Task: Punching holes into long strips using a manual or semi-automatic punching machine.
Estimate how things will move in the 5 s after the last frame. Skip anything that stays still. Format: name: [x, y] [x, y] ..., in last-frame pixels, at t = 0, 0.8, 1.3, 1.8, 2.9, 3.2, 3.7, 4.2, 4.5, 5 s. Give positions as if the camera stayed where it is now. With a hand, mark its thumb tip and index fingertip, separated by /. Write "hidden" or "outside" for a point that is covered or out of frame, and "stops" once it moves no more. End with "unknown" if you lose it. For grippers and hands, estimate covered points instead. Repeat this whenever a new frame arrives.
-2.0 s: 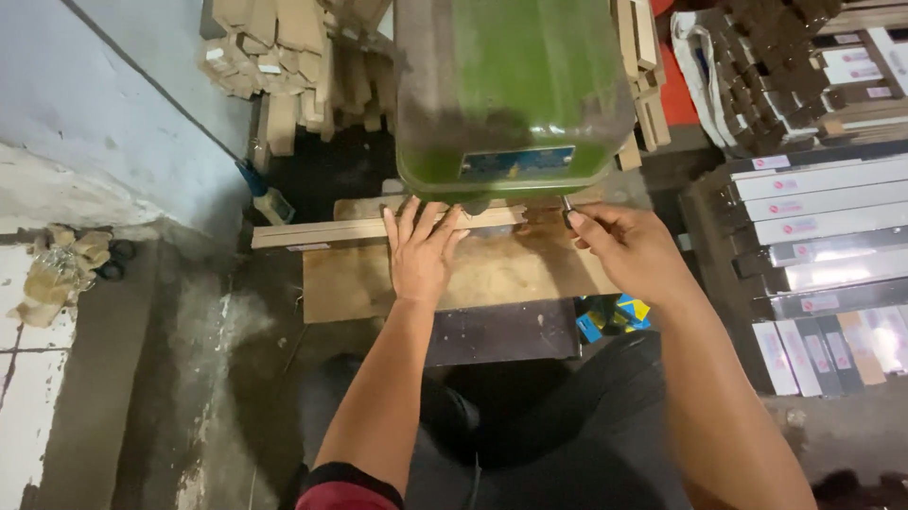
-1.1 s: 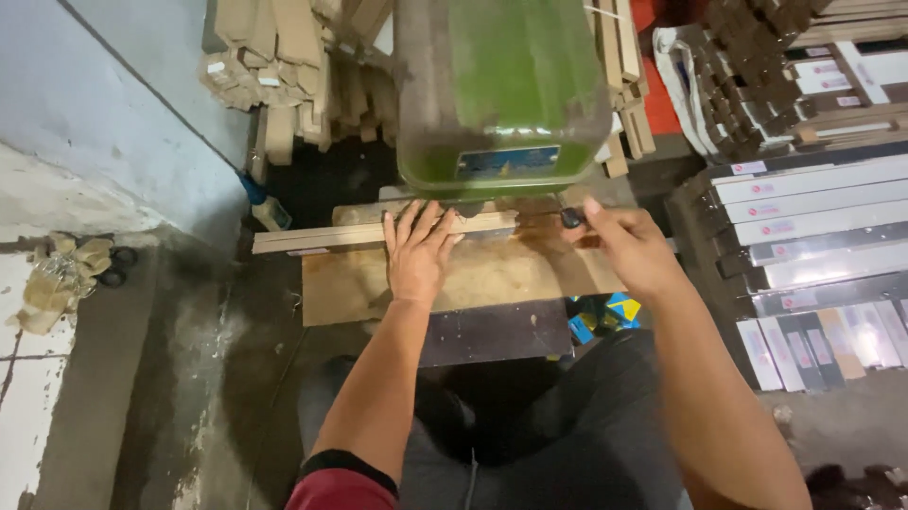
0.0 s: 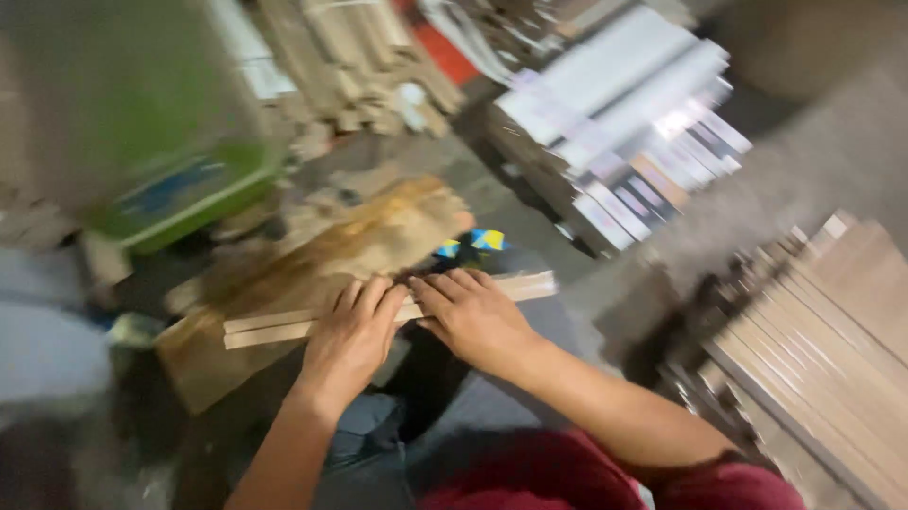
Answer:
light wood-coloured strip bundle: [390, 309] outside outside outside outside outside outside outside outside hidden
black strip bundle with a pink label: [645, 135] [645, 135] [645, 135] [645, 135] [661, 150] [659, 145] [662, 143] [648, 205] [513, 257] [338, 270]
left hand: [399, 323]/[399, 292] [773, 295]/[807, 273] [818, 388]/[828, 335] [817, 378]/[815, 322] [573, 213]/[559, 212] [591, 202]/[594, 195] [595, 188]/[579, 193] [567, 225]/[556, 233] [394, 313]/[404, 305] [208, 341]/[214, 358]
right hand: [421, 324]/[412, 290] outside outside outside [603, 181]/[605, 199] [594, 188]/[594, 200] [608, 170]/[614, 190] [612, 223]/[614, 234] [597, 216]/[626, 211] [438, 207]/[448, 205]

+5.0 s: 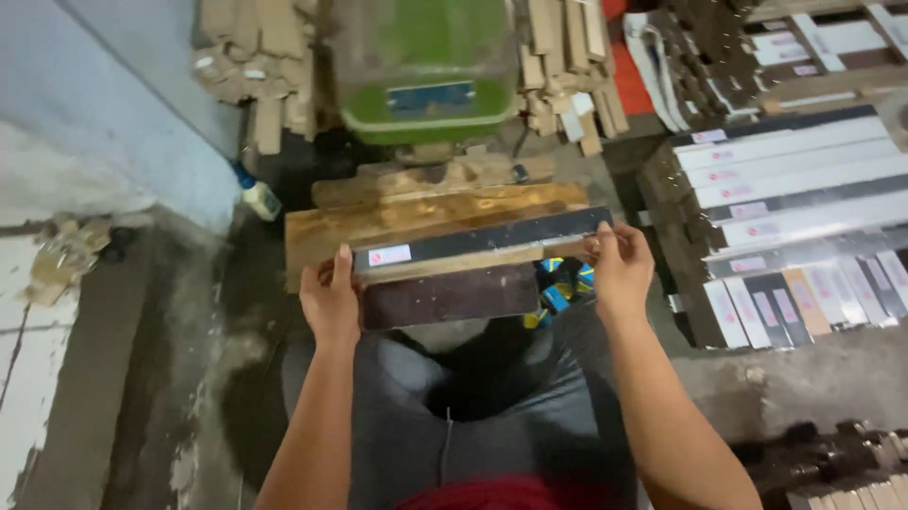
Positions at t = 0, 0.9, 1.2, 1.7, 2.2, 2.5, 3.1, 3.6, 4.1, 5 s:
black strip bundle with a pink label: [480, 239] [458, 197] [459, 193] [457, 193] [442, 190] [434, 183] [437, 180] [454, 197] stops
machine feed handle with black knobs: [519, 171] [519, 171] [519, 171] [519, 171] [519, 171] [540, 179] [555, 142] [574, 93] [550, 147] [572, 89]
left hand: [346, 249]/[338, 264] [350, 211]/[348, 211] [344, 213]/[342, 209] [340, 215]/[337, 209] [446, 219]/[439, 198] [439, 221]/[438, 201] [440, 221]/[439, 197] [446, 219]/[442, 206] [449, 213]/[436, 199] [431, 223]/[444, 202]
right hand: [602, 224]/[609, 225] [592, 201]/[589, 200] [594, 205]/[591, 202] [596, 205]/[594, 199] [585, 173]/[575, 198] [547, 185]/[541, 193] [530, 67]/[522, 72] [572, 109]/[572, 77] [569, 175]/[561, 144] [581, 99]/[584, 70]

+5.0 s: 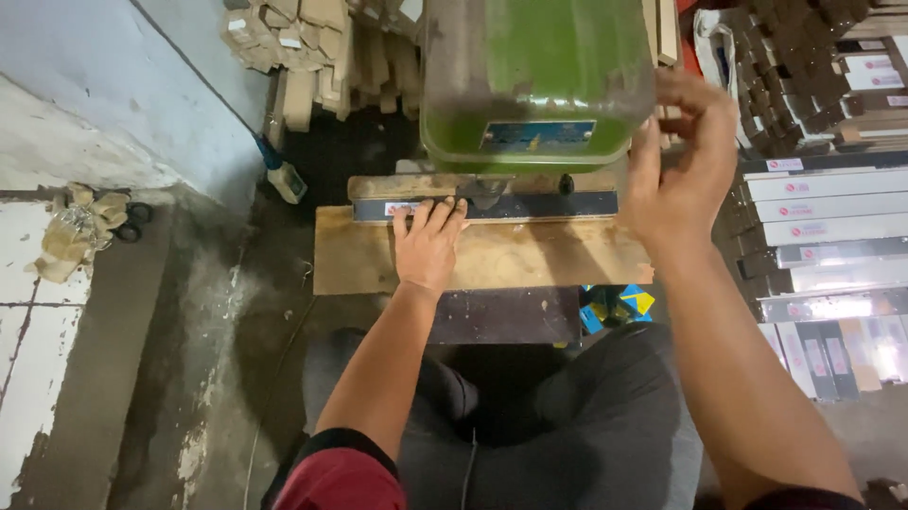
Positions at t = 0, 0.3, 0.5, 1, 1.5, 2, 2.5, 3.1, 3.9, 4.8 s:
black strip bundle with a pink label: [485, 207] [484, 208] [485, 207] [481, 205] [500, 208] [542, 208] [541, 207] [538, 206] [538, 203] [550, 203]
machine feed handle with black knobs: [657, 113] [661, 56] [639, 80] [592, 197] [592, 197] [592, 197] [592, 197] [597, 200] [608, 191] [616, 170]
left hand: [446, 227]/[461, 206] [449, 224]/[461, 206] [446, 222]/[462, 208] [427, 216]/[419, 201] [366, 217]/[366, 225] [410, 214]/[412, 213] [411, 214]/[412, 214] [455, 220]/[459, 203] [460, 217]/[460, 204] [468, 214]/[460, 199]
right hand: [652, 120]/[662, 87] [643, 31]/[641, 30] [608, 76]/[602, 58] [628, 199]/[625, 201] [628, 212]/[626, 213] [673, 216]/[666, 217] [671, 211]/[664, 212] [600, 203]/[595, 207] [611, 66]/[606, 48] [625, 197]/[618, 170]

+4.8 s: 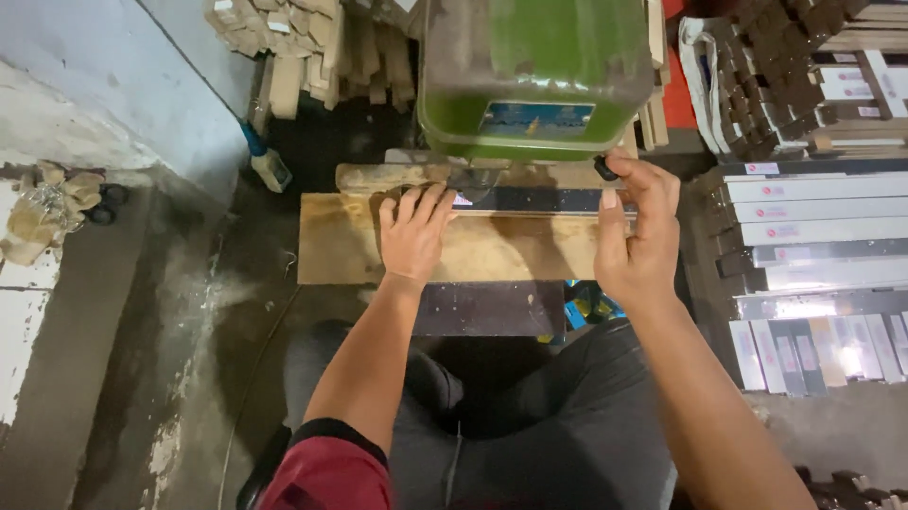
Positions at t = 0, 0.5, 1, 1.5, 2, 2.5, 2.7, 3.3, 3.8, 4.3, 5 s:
black strip bundle with a pink label: [539, 200] [532, 200] [533, 203] [530, 201] [532, 201] [582, 207] [581, 206] [579, 201] [576, 202] [576, 202] [583, 201]
machine feed handle with black knobs: [607, 167] [624, 152] [650, 61] [582, 198] [579, 201] [579, 201] [579, 201] [579, 201] [580, 193] [585, 195] [606, 167]
left hand: [458, 208]/[450, 193] [447, 212]/[452, 198] [433, 219]/[452, 199] [450, 219]/[446, 193] [400, 199]/[407, 207] [451, 202]/[457, 207] stops
right hand: [616, 193]/[610, 166] [624, 157]/[621, 143] [620, 42]/[623, 44] [613, 197]/[592, 195] [654, 208]/[649, 213] [705, 222]/[693, 221] [703, 219]/[691, 220] [653, 191]/[668, 178] [559, 162]/[548, 183] [625, 19]/[601, 12] [613, 194]/[609, 165]

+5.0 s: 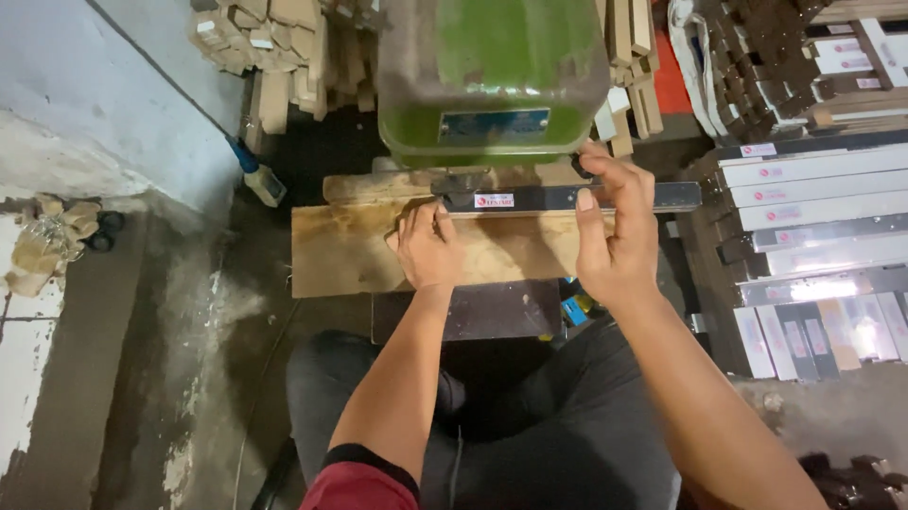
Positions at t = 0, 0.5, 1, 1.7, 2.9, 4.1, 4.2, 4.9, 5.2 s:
black strip bundle with a pink label: [570, 198] [566, 197] [570, 199] [569, 198] [401, 215] [393, 211] stops
machine feed handle with black knobs: [585, 164] [582, 166] [618, 81] [567, 197] [562, 194] [544, 194] [540, 188] [555, 198] [589, 152]
left hand: [441, 207]/[440, 214] [440, 204]/[440, 216] [440, 215]/[444, 223] [441, 214]/[445, 221] [255, 234]/[259, 238] [435, 217]/[433, 212] [437, 218]/[434, 208] [420, 232]/[437, 205] [444, 221]/[436, 204]
right hand: [588, 193]/[583, 164] [587, 187]/[578, 165] [608, 76]/[612, 69] [605, 185]/[575, 202] [527, 209]/[533, 207] [550, 193]/[542, 209] [538, 181]/[531, 181] [601, 29]/[586, 29] [595, 173]/[589, 146]

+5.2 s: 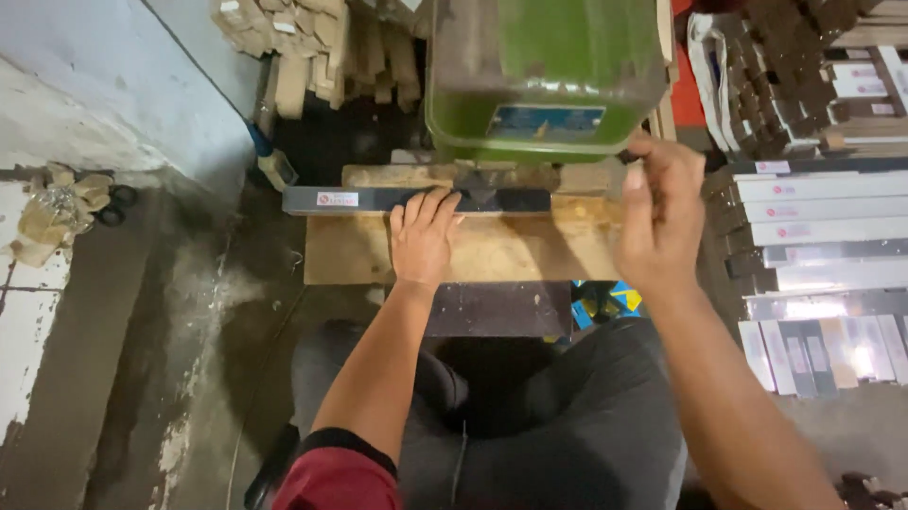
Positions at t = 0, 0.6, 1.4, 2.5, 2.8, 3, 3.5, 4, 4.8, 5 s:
black strip bundle with a pink label: [417, 201] [418, 199] [421, 202] [420, 201] [369, 207] [363, 201] stops
machine feed handle with black knobs: [630, 153] [619, 167] [670, 73] [589, 197] [589, 197] [589, 197] [589, 197] [592, 193] [605, 187] [579, 196]
left hand: [464, 215]/[458, 198] [468, 210]/[458, 193] [451, 215]/[458, 195] [298, 206]/[280, 199] [246, 212]/[226, 207] [238, 211]/[214, 206] [254, 197]/[201, 188] [463, 223]/[461, 198] [454, 235]/[460, 199] [457, 239]/[460, 200]
right hand: [634, 174]/[629, 147] [632, 194]/[621, 167] [644, 80]/[649, 61] [545, 211]/[543, 209] [505, 215]/[504, 209] [498, 210]/[497, 207] [503, 209]/[502, 205] [603, 187]/[582, 210] [611, 35]/[598, 22] [653, 70]/[642, 39]

